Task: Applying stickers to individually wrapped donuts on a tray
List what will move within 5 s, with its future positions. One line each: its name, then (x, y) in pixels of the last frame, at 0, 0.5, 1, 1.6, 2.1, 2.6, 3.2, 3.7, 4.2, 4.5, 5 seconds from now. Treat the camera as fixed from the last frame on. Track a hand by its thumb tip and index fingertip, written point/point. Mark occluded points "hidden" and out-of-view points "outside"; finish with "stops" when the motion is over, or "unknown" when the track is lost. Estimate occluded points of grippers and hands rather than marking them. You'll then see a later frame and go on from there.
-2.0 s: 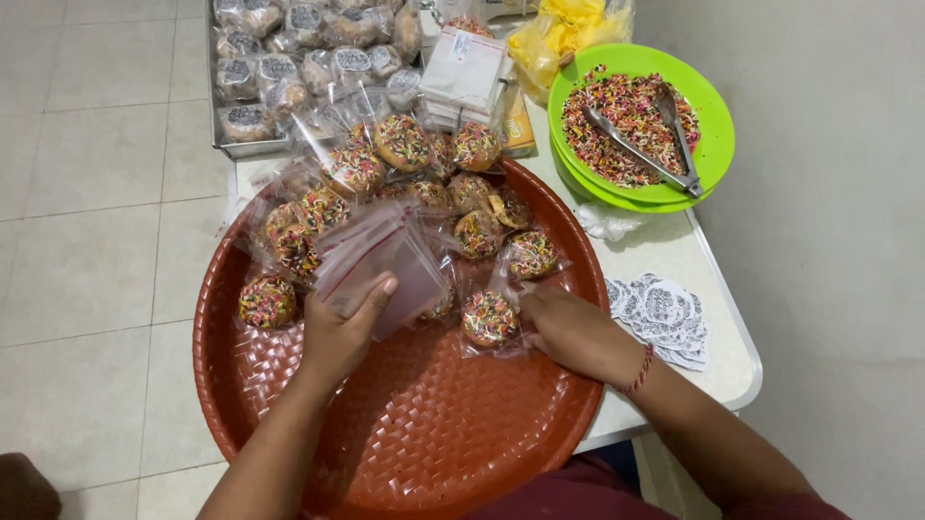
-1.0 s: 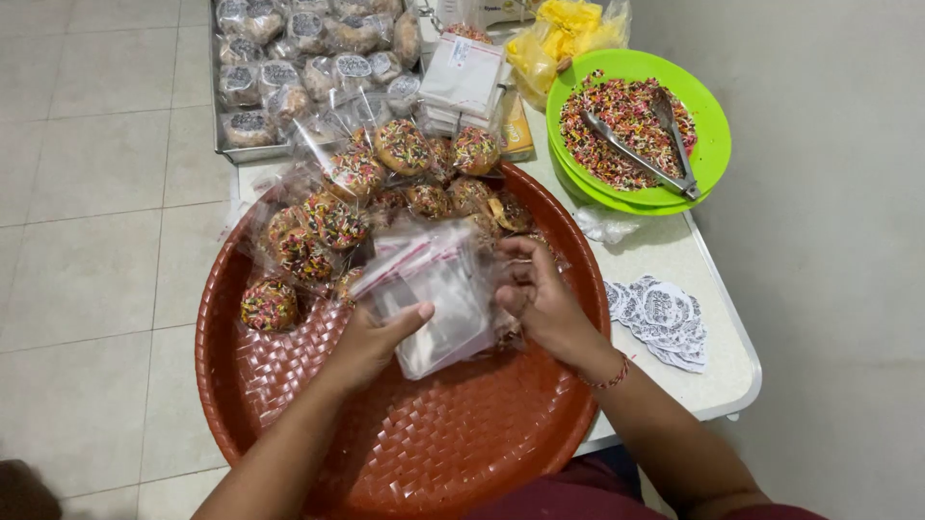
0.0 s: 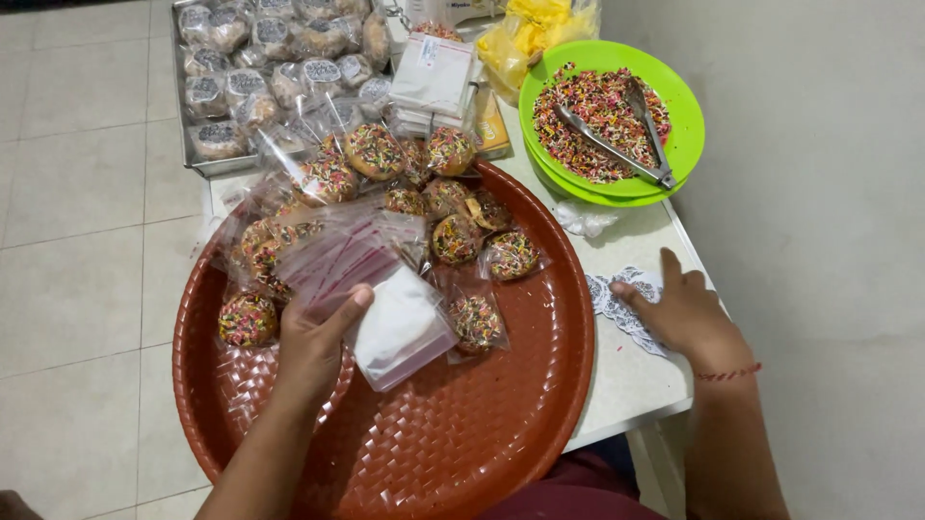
stack of clear plastic bags: (370, 296) (372, 296) (371, 295) (367, 296) (366, 295) (355, 289) (346, 285) (348, 287) (342, 286) (352, 289) (457, 360)
pile of printed stickers: (627, 303) (621, 298) (631, 304) (629, 305) (622, 303) (633, 294) (411, 453) stops
single printed sticker: hidden hidden hidden hidden hidden hidden (630, 315) (627, 311) (621, 292) (446, 389) (437, 382)
left hand: (366, 296)/(353, 275) (367, 297)/(359, 280) (368, 299)/(359, 283) (366, 299)/(361, 287) (364, 300)/(361, 288) (351, 297)/(345, 283) (344, 292)/(339, 278) (344, 294)/(340, 281) (345, 293)/(339, 278) (356, 296)/(351, 274) (452, 375)/(447, 314)
right hand: (615, 289)/(671, 253) (607, 306)/(636, 259) (628, 292)/(676, 276) (616, 315)/(645, 289) (616, 314)/(640, 278) (618, 304)/(631, 271) (514, 349)/(512, 305) (637, 330)/(615, 298) (619, 305)/(615, 287) (470, 415)/(448, 383) (481, 360)/(494, 305)

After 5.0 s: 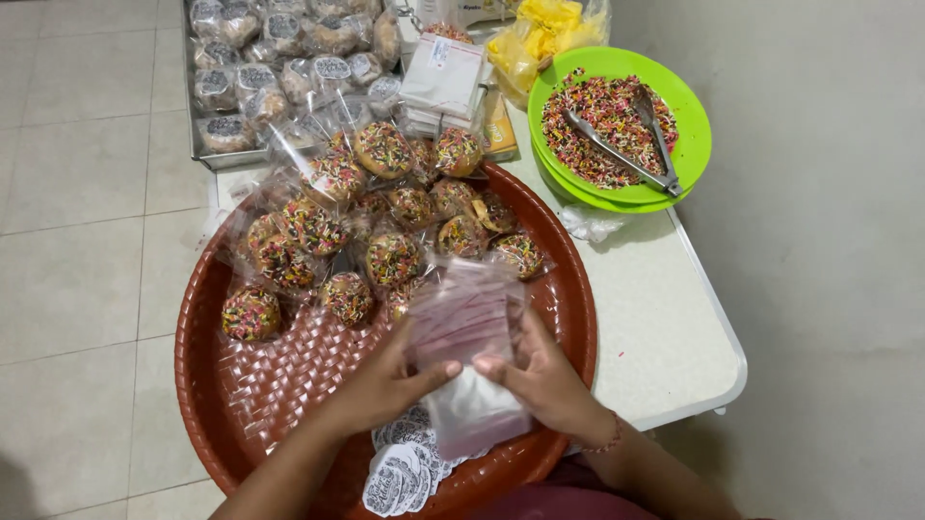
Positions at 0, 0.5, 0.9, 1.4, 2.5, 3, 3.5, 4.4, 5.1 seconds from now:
stack of clear plastic bags: (468, 358) (668, 299) (645, 301) stops
left hand: (456, 375)/(451, 314) (429, 340)/(437, 318) (426, 338)/(435, 322) (420, 330)/(429, 317) (434, 383)/(444, 346) (432, 382)/(441, 366) (450, 424)/(438, 369) (427, 382)/(423, 373) (420, 376)/(415, 371)
right hand: (484, 360)/(497, 306) (671, 304)/(688, 264) (631, 359)/(623, 343) (633, 311)/(633, 300) (525, 312)/(528, 309) (521, 308)/(525, 299) (537, 277)/(531, 277) (570, 375)/(539, 353) (473, 325)/(492, 290)

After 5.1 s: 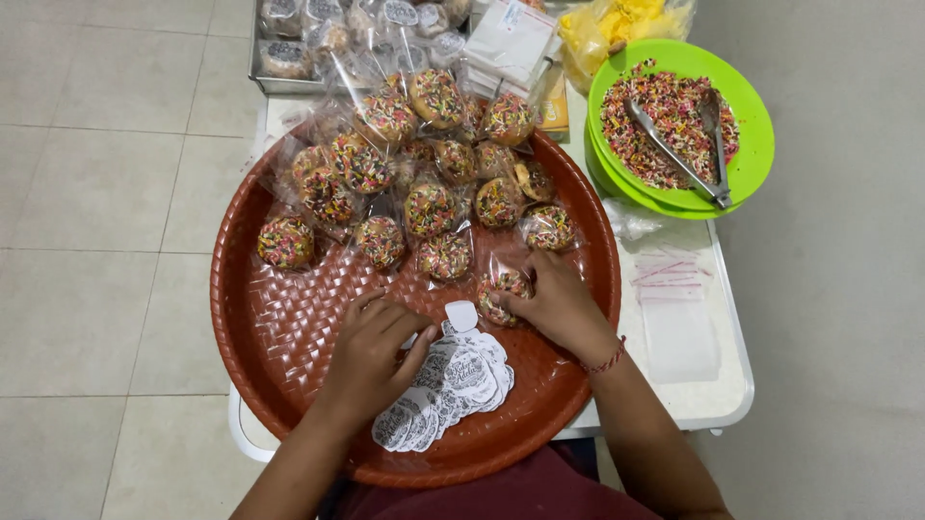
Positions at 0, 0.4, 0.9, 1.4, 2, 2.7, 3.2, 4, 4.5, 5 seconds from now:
wrapped sprinkle donut: (502, 295) (517, 284) (487, 265) (480, 271) (479, 264) (436, 227) (436, 224) (434, 227) (435, 227) (441, 232)
left hand: (432, 333)/(428, 328) (443, 333)/(441, 306) (475, 256)/(482, 245) (468, 263)/(473, 258) (488, 288)/(487, 268) (445, 241)/(441, 220) (445, 241)/(440, 219) (443, 245)/(440, 225) (444, 244)/(440, 220) (448, 249)/(443, 229)
right hand: (492, 297)/(517, 267) (515, 283)/(537, 247) (506, 256)/(503, 230) (501, 263)/(490, 258) (534, 243)/(520, 233) (588, 267)/(564, 251) (555, 276)/(527, 256) (558, 316)/(520, 303) (559, 280)/(527, 242) (580, 347)/(537, 320)

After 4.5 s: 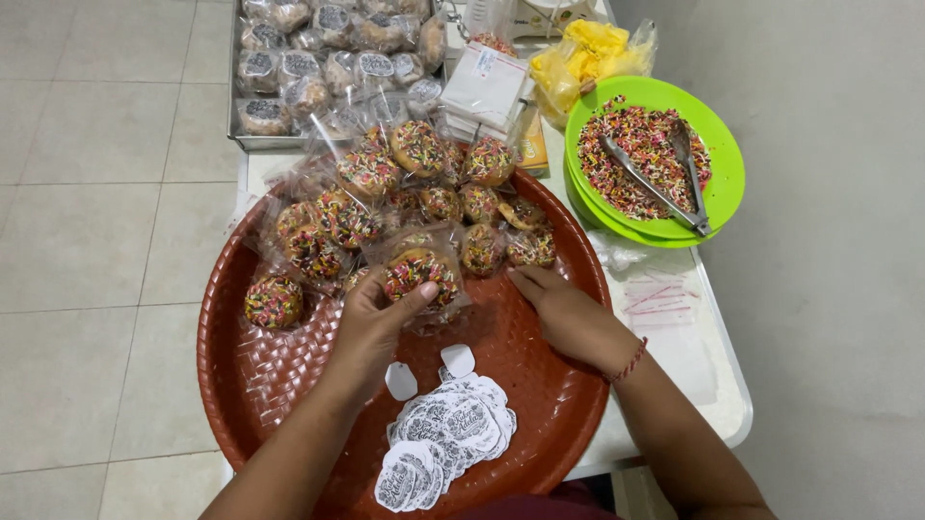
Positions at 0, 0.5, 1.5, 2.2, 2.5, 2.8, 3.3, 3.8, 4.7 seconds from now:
right hand: (549, 310)/(513, 274) (576, 378)/(531, 353) (569, 403)/(518, 375) (569, 377)/(559, 367) (579, 373)/(554, 356) (572, 420)/(551, 397) (572, 445)/(559, 443) (574, 446)/(560, 448) (615, 267)/(603, 267)

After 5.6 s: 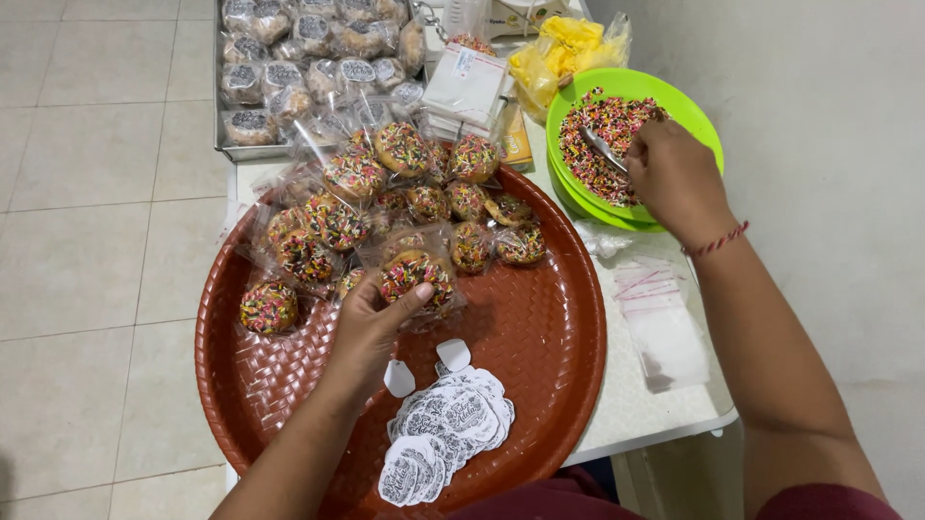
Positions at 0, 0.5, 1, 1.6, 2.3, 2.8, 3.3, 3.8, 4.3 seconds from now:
right hand: (635, 159)/(639, 153) (556, 347)/(515, 336) (579, 345)/(555, 335) (595, 404)/(586, 405) (584, 405)/(582, 411) (633, 185)/(624, 180) (628, 150)/(627, 143) (504, 317)/(485, 309) (469, 364)/(467, 358)

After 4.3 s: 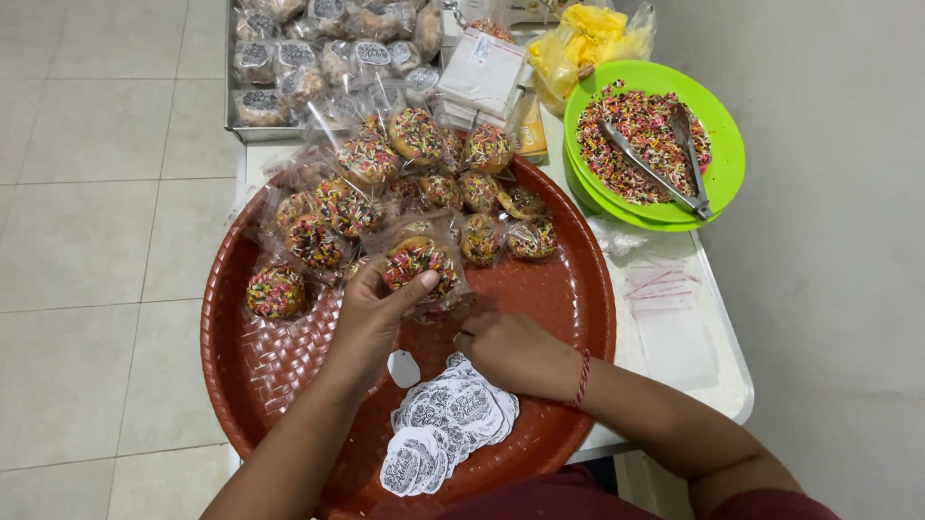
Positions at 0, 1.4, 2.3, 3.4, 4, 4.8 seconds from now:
single printed sticker: (458, 355) (491, 278) (467, 265) (500, 290) (495, 294) (483, 314)
wrapped sprinkle donut: (421, 267) (454, 323) (437, 300) (453, 330) stops
left hand: (430, 276)/(425, 253) (469, 338)/(470, 304) (445, 317)/(452, 291) (466, 341)/(472, 307) (466, 343)/(467, 295) (467, 345)/(465, 300)
right hand: (474, 357)/(472, 351) (507, 266)/(503, 264) (494, 281)/(497, 260) (508, 277)/(502, 273) (503, 279)/(496, 272) (498, 291)/(490, 287)

